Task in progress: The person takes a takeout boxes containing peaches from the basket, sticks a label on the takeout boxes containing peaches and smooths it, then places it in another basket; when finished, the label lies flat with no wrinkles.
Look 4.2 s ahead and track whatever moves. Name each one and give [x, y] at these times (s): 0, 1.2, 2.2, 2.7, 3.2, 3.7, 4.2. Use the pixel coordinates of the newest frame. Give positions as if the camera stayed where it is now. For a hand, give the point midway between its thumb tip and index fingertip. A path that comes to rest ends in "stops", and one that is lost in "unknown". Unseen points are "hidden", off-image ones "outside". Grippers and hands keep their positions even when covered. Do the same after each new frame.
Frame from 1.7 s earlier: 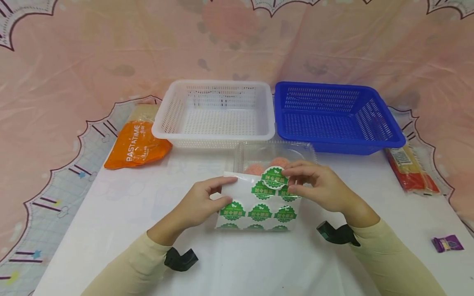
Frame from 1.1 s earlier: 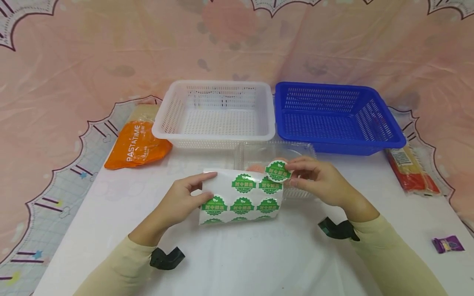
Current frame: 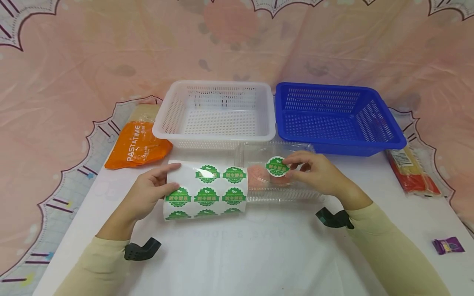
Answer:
sheet of green labels: [206, 192] [190, 187] [195, 189] [197, 190] stops
left hand: [176, 175] [162, 168] [171, 171] [174, 172] stops

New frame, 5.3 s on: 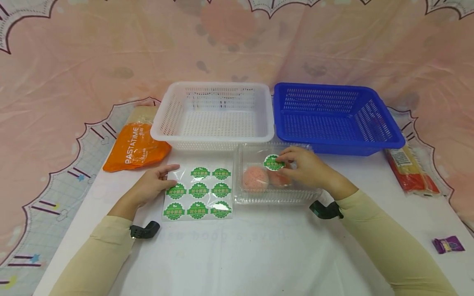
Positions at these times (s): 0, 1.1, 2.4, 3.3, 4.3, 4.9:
left hand: [175, 174] [174, 175] [174, 175] [174, 167] [215, 167] [231, 175]
right hand: [272, 168] [270, 165] [271, 163] [286, 168] [307, 166] [305, 167]

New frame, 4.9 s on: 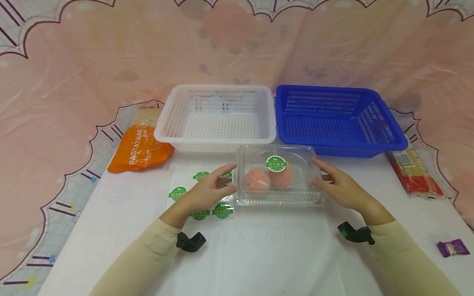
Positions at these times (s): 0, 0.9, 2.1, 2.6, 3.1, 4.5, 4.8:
round green label: [276, 164] [276, 164] [282, 167] [287, 166] [297, 160] [344, 127] [351, 117]
clear takeout box of peaches: [279, 174] [279, 175] [285, 178] [291, 177] [301, 173] [343, 140] [349, 130]
left hand: [233, 176] [238, 176] [243, 179] [245, 180] [250, 174] [267, 153] [273, 149]
right hand: [307, 169] [305, 170] [315, 175] [323, 174] [336, 170] [389, 140] [395, 130]

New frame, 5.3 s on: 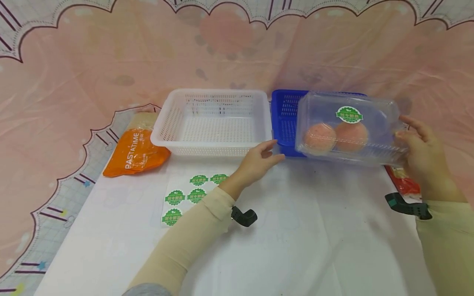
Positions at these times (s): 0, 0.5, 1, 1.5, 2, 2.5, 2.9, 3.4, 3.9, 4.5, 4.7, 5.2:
round green label: [350, 115] [350, 105] [351, 104] [355, 99] [350, 100] [341, 107] [340, 111] [335, 115] [332, 115] [328, 114] [327, 114] [324, 114]
clear takeout box of peaches: [350, 128] [350, 120] [351, 119] [354, 115] [350, 114] [343, 119] [343, 123] [339, 125] [334, 124] [331, 124] [329, 124] [327, 124]
left hand: [276, 147] [278, 142] [279, 143] [283, 145] [286, 141] stops
right hand: [391, 123] [389, 115] [391, 114] [393, 109] [386, 108] [377, 111] [372, 113] [369, 113] [364, 113] [358, 115] [355, 119] [350, 123]

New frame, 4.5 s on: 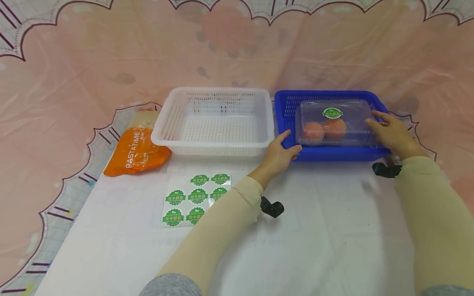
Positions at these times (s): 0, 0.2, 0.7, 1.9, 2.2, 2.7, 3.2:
left hand: [290, 137] [290, 138] [290, 138] [287, 138] [287, 139] [285, 140] [278, 146]
right hand: [364, 114] [360, 118] [355, 122] [352, 124] [351, 123] [352, 122] [359, 120]

